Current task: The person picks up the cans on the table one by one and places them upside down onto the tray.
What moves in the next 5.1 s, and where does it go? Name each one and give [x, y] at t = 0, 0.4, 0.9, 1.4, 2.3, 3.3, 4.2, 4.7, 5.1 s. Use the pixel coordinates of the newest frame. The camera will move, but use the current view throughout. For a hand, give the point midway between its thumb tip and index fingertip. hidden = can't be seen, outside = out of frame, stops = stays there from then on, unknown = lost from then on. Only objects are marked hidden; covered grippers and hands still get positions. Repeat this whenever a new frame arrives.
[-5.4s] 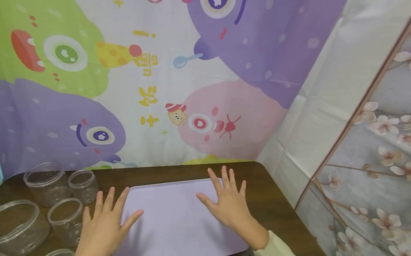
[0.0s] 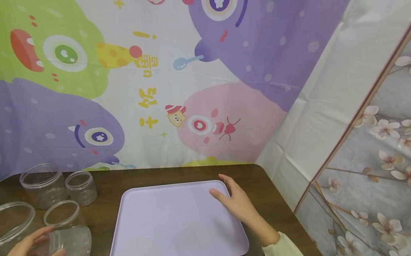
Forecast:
short clear plastic can: [69, 242] [80, 239] [92, 233] [104, 225] [127, 215] [146, 208] [159, 204] [165, 203] [169, 202]
left hand: [66, 228] [77, 225] [87, 215] [101, 208] [124, 199] [142, 194] [154, 194] [160, 193] [164, 192]
right hand: [213, 179] [215, 177] [214, 176] [213, 177] [211, 177] [205, 177] [197, 179] [194, 180] unknown

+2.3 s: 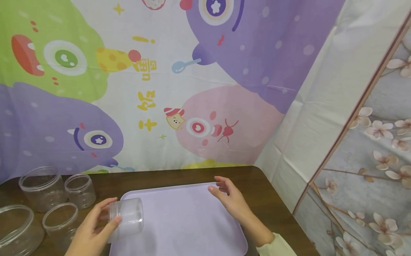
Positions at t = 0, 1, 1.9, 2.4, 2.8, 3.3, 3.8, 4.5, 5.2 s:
short clear plastic can: [126, 218] [145, 210] [157, 206] [163, 205] [168, 204] [172, 204] [177, 204] stops
left hand: [123, 201] [141, 196] [153, 196] [159, 195] [162, 194] [166, 194] [171, 195] stops
right hand: [210, 179] [203, 179] [196, 181] [192, 181] unknown

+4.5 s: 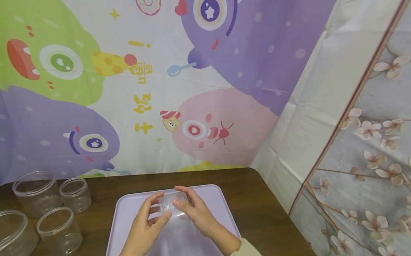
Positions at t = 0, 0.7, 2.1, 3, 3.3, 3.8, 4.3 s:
short clear plastic can: [174, 206] [175, 208] [183, 211] [192, 207] [197, 204] [204, 202] [209, 200]
left hand: [168, 197] [169, 198] [146, 202] [86, 210] [68, 213] [51, 221] [47, 224]
right hand: [174, 190] [173, 191] [181, 192] [190, 188] [194, 186] [200, 185] [205, 182]

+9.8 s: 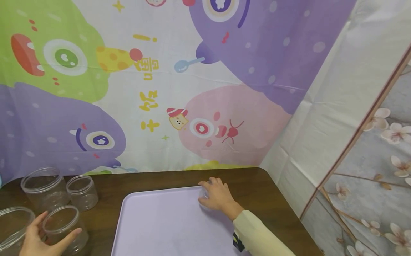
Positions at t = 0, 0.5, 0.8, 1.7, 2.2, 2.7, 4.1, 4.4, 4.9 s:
tall clear plastic can: [66, 229] [66, 229] [66, 229] [66, 229] [65, 229] [64, 228] [69, 221] [73, 220] [79, 218]
left hand: [67, 215] [66, 214] [66, 215] [67, 213] [68, 212] [68, 210] [56, 207] [59, 208] [65, 207]
right hand: [197, 188] [197, 188] [196, 189] [195, 189] [196, 187] [200, 185] [208, 178] [207, 176] [207, 174]

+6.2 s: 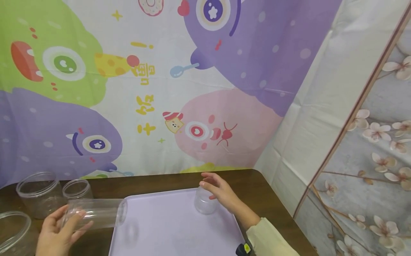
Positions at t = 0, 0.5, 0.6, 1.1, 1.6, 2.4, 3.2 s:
tall clear plastic can: [95, 214] [104, 211] [106, 211] [113, 210] [121, 208] [133, 205] [144, 205]
left hand: [81, 205] [89, 202] [91, 202] [98, 201] [106, 200] [118, 197] [128, 196]
right hand: [199, 176] [196, 178] [195, 178] [193, 179] [191, 180] [185, 182] [177, 185]

